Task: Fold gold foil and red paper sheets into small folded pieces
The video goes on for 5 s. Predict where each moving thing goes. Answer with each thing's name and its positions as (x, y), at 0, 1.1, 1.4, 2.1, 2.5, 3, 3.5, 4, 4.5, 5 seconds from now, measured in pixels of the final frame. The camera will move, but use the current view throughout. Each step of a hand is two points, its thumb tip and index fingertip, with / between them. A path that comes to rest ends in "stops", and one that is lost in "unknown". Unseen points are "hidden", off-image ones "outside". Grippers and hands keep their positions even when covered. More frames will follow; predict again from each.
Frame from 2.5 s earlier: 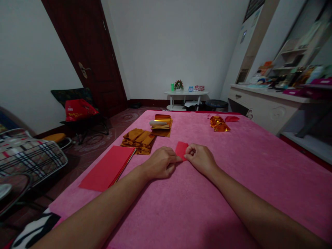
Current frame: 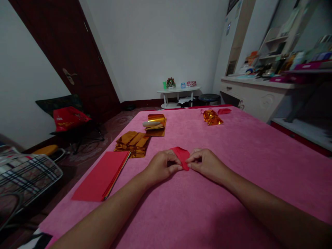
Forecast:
left hand: (183, 167)/(183, 168) (183, 164)/(178, 164) (182, 162)/(178, 164) (181, 163)/(180, 164) (179, 163)/(180, 164) (188, 170)/(189, 170) (187, 172)/(191, 170) (192, 172)/(195, 165) (191, 172)/(191, 169) (191, 172)/(190, 170)
right hand: (190, 164)/(187, 166) (192, 165)/(189, 162) (193, 166)/(189, 163) (190, 171)/(187, 167) (188, 170)/(185, 173) (200, 162)/(197, 165) (199, 163)/(197, 166) (204, 164)/(196, 166) (198, 160)/(197, 160) (197, 156)/(194, 154)

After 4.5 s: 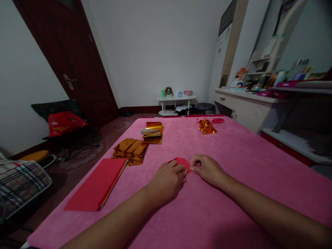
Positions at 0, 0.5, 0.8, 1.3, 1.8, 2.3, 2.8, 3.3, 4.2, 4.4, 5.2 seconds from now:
small folded red paper: (183, 164) (182, 163) (180, 162) (177, 157) (177, 158) (176, 155) (175, 155) (174, 155) (174, 155) (174, 155) (178, 156)
left hand: (187, 180)/(186, 177) (187, 179)/(186, 178) (187, 180)/(187, 176) (162, 156)/(168, 156) (165, 163)/(173, 163) (166, 161)/(175, 160) (163, 161)/(173, 159) (163, 162)/(172, 160) (170, 160)/(171, 160) (170, 160)/(172, 159) (172, 160)/(171, 162)
right hand: (193, 168)/(193, 167) (192, 164)/(190, 161) (190, 166)/(191, 166) (186, 153)/(183, 151) (187, 153)/(182, 155) (179, 165)/(175, 161) (179, 163)/(177, 162) (179, 159)/(180, 161) (180, 158)/(181, 163) (180, 159)/(180, 163) (183, 147)/(182, 146)

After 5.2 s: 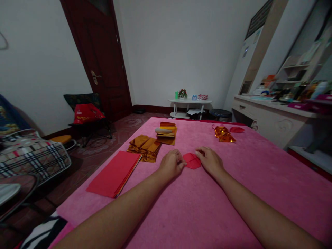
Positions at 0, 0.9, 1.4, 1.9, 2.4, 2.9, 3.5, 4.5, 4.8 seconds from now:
left hand: (185, 164)/(184, 166) (185, 169)/(186, 173) (187, 169)/(189, 168) (187, 159)/(183, 163) (189, 161)/(185, 158) (191, 158)/(187, 160) (190, 155)/(190, 160) (190, 153)/(190, 155) (192, 161)/(190, 155)
right hand: (198, 152)/(196, 151) (205, 168)/(203, 168) (202, 166)/(202, 168) (202, 161)/(203, 164) (202, 162)/(201, 160) (197, 157)/(197, 159) (200, 155)/(196, 156) (198, 157)/(196, 153) (201, 157)/(198, 155)

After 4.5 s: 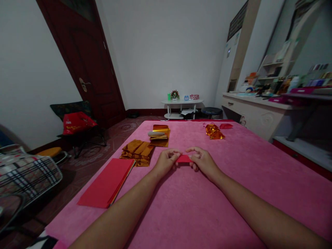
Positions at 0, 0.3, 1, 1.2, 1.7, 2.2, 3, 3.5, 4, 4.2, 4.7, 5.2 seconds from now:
left hand: (182, 154)/(182, 155) (184, 161)/(183, 156) (182, 159)/(183, 157) (179, 160)/(182, 155) (180, 160)/(185, 156) (180, 159)/(184, 157) (179, 156)/(175, 161) (181, 153)/(176, 159) (180, 152)/(178, 159) (181, 152)/(179, 160) (180, 152)/(178, 160) (175, 147)/(175, 162)
right hand: (190, 156)/(188, 153) (193, 156)/(190, 154) (186, 158)/(185, 159) (186, 160)/(183, 155) (187, 159)/(185, 156) (191, 157)/(187, 156) (190, 155)/(194, 159) (190, 152)/(192, 158) (191, 151)/(193, 158) (191, 151)/(193, 158) (191, 151)/(193, 159) (192, 153)/(196, 163)

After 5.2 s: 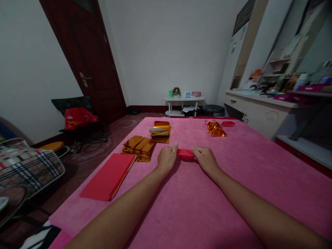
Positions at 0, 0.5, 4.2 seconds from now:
small folded red paper: (186, 154) (194, 144) (223, 136)
left hand: (176, 143)/(176, 158) (172, 141)/(174, 157) (105, 180)/(100, 188)
right hand: (193, 149)/(197, 159) (200, 146)/(205, 152) (189, 153)/(185, 153)

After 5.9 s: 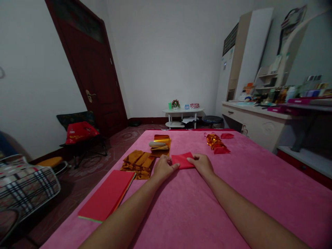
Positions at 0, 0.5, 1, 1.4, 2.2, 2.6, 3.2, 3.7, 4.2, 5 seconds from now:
red paper sheet: (183, 161) (183, 159) (182, 160) (182, 160) (184, 161) (183, 161) (184, 161) (183, 166) (183, 170) (187, 170)
left hand: (178, 164)/(172, 165) (179, 161)/(177, 161) (175, 157)/(175, 162) (174, 157)/(173, 158) (175, 158)/(172, 161) (175, 157)/(172, 160) (175, 157)/(171, 159) (175, 161)/(170, 159) (174, 167)/(176, 163) unknown
right hand: (189, 159)/(189, 162) (191, 155)/(190, 158) (189, 156)/(193, 159) (190, 155)/(193, 157) (191, 154)/(194, 152) (191, 155)/(192, 153) (191, 154)/(192, 153) (190, 159)/(191, 160) (191, 165)/(190, 165) (167, 172)/(173, 156)

